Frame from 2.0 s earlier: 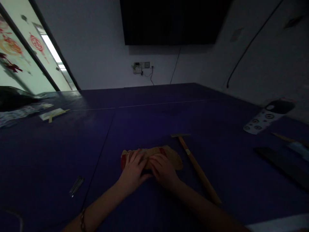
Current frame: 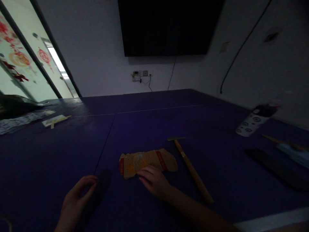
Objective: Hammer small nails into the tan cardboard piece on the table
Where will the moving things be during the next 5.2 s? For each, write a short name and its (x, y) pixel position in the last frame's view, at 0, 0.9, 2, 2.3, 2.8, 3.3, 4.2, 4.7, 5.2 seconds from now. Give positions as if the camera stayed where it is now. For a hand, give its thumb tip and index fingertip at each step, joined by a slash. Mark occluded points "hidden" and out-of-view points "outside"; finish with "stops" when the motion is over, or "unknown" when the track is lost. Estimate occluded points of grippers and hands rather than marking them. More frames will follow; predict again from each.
hammer with wooden handle: (186, 161) (186, 161) (186, 161) (186, 161) (186, 161) (186, 161) (190, 152) (189, 162) (183, 176)
left hand: (96, 184)/(96, 187) (157, 157)/(161, 155) (158, 159)/(162, 158) (158, 160)/(163, 158) (157, 160)/(162, 159) (158, 161)/(161, 160) (158, 160)/(160, 160) (159, 158)/(161, 157) (160, 159)/(161, 158)
right hand: (140, 179)/(136, 176) (160, 152)/(157, 153) (161, 157)/(158, 153) (161, 157)/(158, 153) (160, 156)/(158, 153) (161, 158)/(157, 154) (187, 153)/(184, 155) (190, 174)/(186, 162) (187, 198)/(181, 181)

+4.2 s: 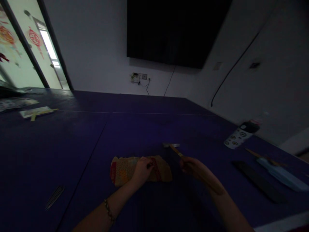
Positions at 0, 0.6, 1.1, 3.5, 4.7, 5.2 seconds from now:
hammer with wooden handle: (185, 161) (185, 171) (178, 186) (183, 170) (180, 158) (178, 157)
left hand: (151, 167)/(154, 167) (154, 165)/(155, 163) (154, 165)/(155, 165) (157, 168)/(158, 168) (119, 173)/(120, 171) (62, 208)/(68, 196)
right hand: (181, 161)/(178, 163) (185, 184)/(181, 170) (181, 210)/(175, 190) (181, 190)/(177, 182) (177, 166)/(184, 176) (174, 167)/(182, 181)

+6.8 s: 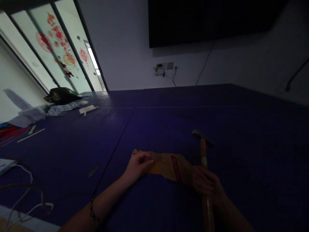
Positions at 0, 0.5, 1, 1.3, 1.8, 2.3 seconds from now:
hammer with wooden handle: (205, 166) (203, 167) (203, 167) (202, 167) (201, 167) (193, 168)
left hand: (154, 162)/(153, 163) (172, 162)/(171, 162) (173, 166)/(175, 167) (174, 166)/(176, 168) (174, 166)/(176, 167) (174, 165)/(174, 169)
right hand: (198, 168)/(209, 180) (195, 166)/(194, 167) (196, 168)/(196, 170) (196, 168)/(197, 171) (193, 168)/(193, 172) (187, 172)/(188, 176)

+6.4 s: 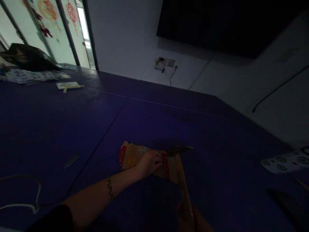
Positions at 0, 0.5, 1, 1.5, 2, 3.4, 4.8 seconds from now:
hammer with wooden handle: hidden hidden hidden (197, 163) (193, 165) stops
left hand: (162, 164)/(162, 165) (162, 164)/(163, 165) (161, 164)/(162, 165) (160, 164)/(161, 166) (159, 164)/(159, 162) (77, 172)/(84, 162) (74, 173)/(82, 165)

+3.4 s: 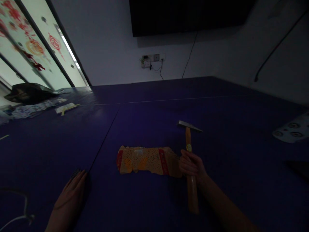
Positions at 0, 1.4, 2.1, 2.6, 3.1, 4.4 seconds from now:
left hand: (81, 187)/(88, 176) (78, 189)/(85, 179) (75, 186)/(84, 180) (71, 193)/(81, 186) (84, 183)/(90, 181) (156, 158)/(156, 159)

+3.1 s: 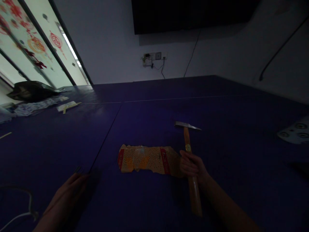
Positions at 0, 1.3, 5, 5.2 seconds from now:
hammer with wooden handle: (189, 156) (189, 156) (189, 174) (186, 172)
left hand: (85, 181)/(91, 179) (157, 157)/(157, 158) (115, 166)/(115, 171) (141, 159)/(142, 160)
right hand: (184, 154)/(190, 162) (184, 154)/(190, 161) (183, 195)/(186, 195) (179, 186)/(184, 190)

